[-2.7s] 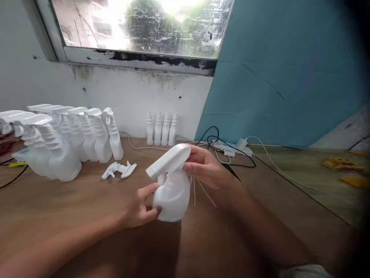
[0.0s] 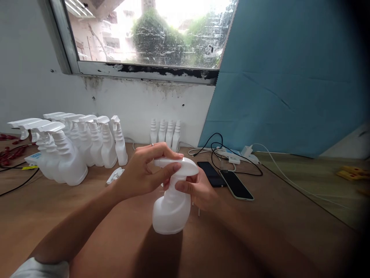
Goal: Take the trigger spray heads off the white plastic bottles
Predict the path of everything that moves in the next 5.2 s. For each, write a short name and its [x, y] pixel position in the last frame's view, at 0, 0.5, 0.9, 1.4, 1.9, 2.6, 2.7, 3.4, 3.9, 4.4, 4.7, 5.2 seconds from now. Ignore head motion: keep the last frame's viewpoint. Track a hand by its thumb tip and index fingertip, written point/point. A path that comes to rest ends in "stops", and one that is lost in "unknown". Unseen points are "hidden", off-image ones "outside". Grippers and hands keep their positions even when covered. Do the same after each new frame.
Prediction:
white plastic spray bottle: [172, 203] [172, 204] [154, 194] [83, 160] [86, 158] [87, 159] stops
white trigger spray head: [132, 174] [132, 174] [132, 174] [132, 174] [132, 174] [132, 174] [132, 174] [132, 174] [134, 174] [141, 170] [152, 173] [165, 196]
small white ring gasket: hidden hidden hidden [163, 182] [163, 182] [163, 182] [163, 182] [163, 182] hidden hidden hidden [178, 176]
left hand: [180, 167]/[181, 165] [182, 171]/[177, 171] [154, 153]/[155, 146] [77, 122]/[70, 116] [78, 125]/[71, 120] [80, 126]/[72, 124] [80, 125]/[71, 124] [127, 139]/[123, 138] [136, 180]/[125, 175] [144, 173]/[143, 166] [153, 179]/[151, 172] [164, 205]/[163, 185]
right hand: [177, 185]/[171, 170] [180, 184]/[172, 174] [182, 174]/[172, 157] [221, 145]/[216, 143] [239, 144]/[236, 143] [239, 144]/[236, 142] [239, 144]/[237, 142] [192, 158]/[187, 159] [165, 186]/[164, 185] [164, 187]/[168, 189] [167, 183]/[166, 184] [169, 175]/[168, 175]

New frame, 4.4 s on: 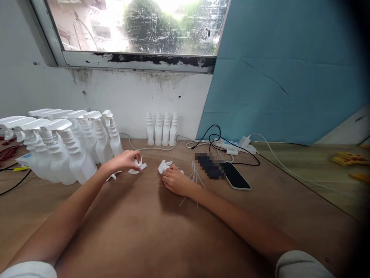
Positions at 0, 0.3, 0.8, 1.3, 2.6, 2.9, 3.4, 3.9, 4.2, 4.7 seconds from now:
white trigger spray head: [138, 167] [149, 169] [162, 192] [162, 196] [163, 199] [162, 199] [164, 199] [162, 197] stops
thin white dip tube: [183, 201] [183, 201] [183, 201] [183, 201] [183, 201] [183, 201] [183, 201] [183, 201] [187, 189] [190, 135]
small white ring gasket: hidden hidden [175, 171] [157, 188] hidden hidden hidden hidden hidden hidden
left hand: [141, 169]/[140, 163] [150, 175]/[149, 168] [162, 201]/[161, 180] [163, 202]/[158, 190] [161, 204]/[158, 199] [161, 204]/[158, 198] [161, 205]/[159, 198] [160, 205]/[157, 198] [160, 205]/[158, 195] [161, 203]/[163, 190]
right hand: [163, 182]/[166, 184] [165, 178]/[165, 180] [166, 170]/[166, 171] [162, 191]/[159, 195] [162, 194]/[160, 197] [164, 194]/[162, 197] [171, 192]/[168, 194] [201, 170]/[195, 172] [197, 168]/[194, 170] [179, 153]/[181, 154]

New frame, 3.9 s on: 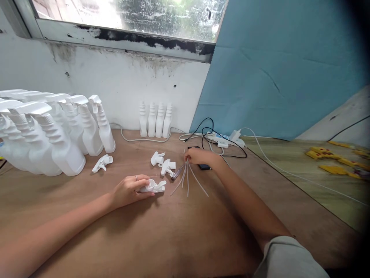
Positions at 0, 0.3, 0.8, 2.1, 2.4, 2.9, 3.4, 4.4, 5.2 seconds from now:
white plastic bottle: [143, 120] [143, 120] [143, 120] [143, 120] [143, 120] [143, 120] [143, 120] [143, 120] [146, 127]
white trigger spray head: [154, 186] [154, 187] [153, 185] [154, 185] [153, 184] [152, 185] [151, 187] [189, 189] [321, 146]
thin white dip tube: [180, 181] [178, 179] [190, 116] [170, 139] [175, 152] [183, 169] [188, 192] [188, 156] [218, 121]
left hand: [152, 194]/[149, 187] [151, 194]/[150, 185] [153, 192]/[155, 180] [153, 191]/[155, 180] [153, 192]/[154, 183] [152, 193]/[155, 185] [153, 192]/[154, 185] [148, 149]/[145, 138] [144, 138]/[140, 129]
right hand: [192, 161]/[187, 163] [189, 159]/[186, 161] [172, 143]/[174, 144] [152, 175]/[154, 176] [151, 177]/[153, 180] [150, 178]/[154, 181] [151, 181]/[153, 185] [190, 171]/[183, 169] [268, 119]/[248, 124]

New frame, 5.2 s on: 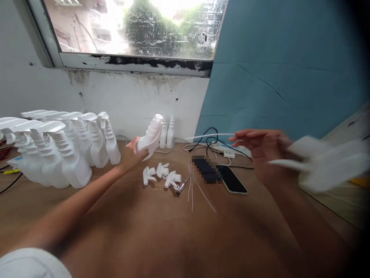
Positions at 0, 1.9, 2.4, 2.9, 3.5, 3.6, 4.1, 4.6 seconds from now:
white plastic bottle: [149, 140] [168, 193] [170, 201] [164, 212] [161, 207] [161, 209] [162, 211] [162, 214]
white trigger spray head: [327, 164] [243, 151] [223, 170] [192, 158] [170, 151] [169, 151] [169, 159] [171, 165]
thin white dip tube: [217, 136] [192, 160] [187, 163] hidden hidden hidden hidden hidden
left hand: [147, 150]/[144, 142] [161, 209]/[162, 193] [165, 224]/[158, 172] [181, 169]/[192, 155] [154, 155]/[170, 143] [156, 157]/[168, 143] [156, 162]/[165, 155] [161, 163]/[157, 164]
right hand: [267, 134]/[248, 138] [192, 155]/[184, 158] [175, 164]/[169, 169] [170, 168]/[160, 174] [168, 173]/[158, 162] [170, 174]/[156, 166] [180, 168]/[162, 180] [173, 182]/[157, 163]

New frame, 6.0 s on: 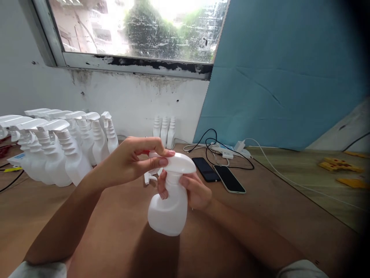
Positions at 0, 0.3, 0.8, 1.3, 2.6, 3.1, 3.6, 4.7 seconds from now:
white plastic bottle: [168, 209] [168, 209] [167, 210] [169, 210] [88, 163] stops
white trigger spray head: [176, 164] [177, 164] [178, 165] [180, 166] [76, 126] hidden hidden [69, 127]
white trigger spray head: [149, 178] [149, 178] [149, 178] [149, 178] [149, 178] [149, 178] [149, 178] [156, 184]
left hand: [169, 160]/[165, 166] [168, 160]/[163, 166] [169, 161]/[161, 166] [170, 162]/[164, 166] [77, 131]/[67, 128] unknown
right hand: [181, 176]/[162, 174] [183, 175]/[163, 173] [173, 183]/[162, 179] [172, 181]/[165, 185] [227, 126]/[219, 129] [221, 130]/[217, 130] [191, 153]/[190, 156] [178, 189]/[180, 188]

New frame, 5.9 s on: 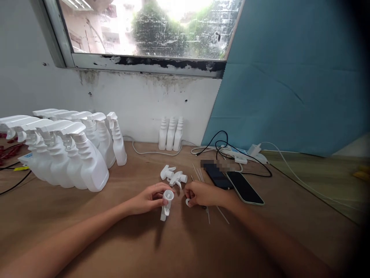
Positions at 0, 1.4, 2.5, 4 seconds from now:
small white ring gasket: [188, 202] [170, 194] hidden hidden
left hand: [168, 202]/[175, 195] [168, 201]/[174, 197] [169, 205]/[168, 200] [167, 204]/[167, 201]
right hand: [190, 206]/[190, 201] [174, 198]/[171, 200] [173, 199]/[168, 203] [172, 199]/[167, 203]

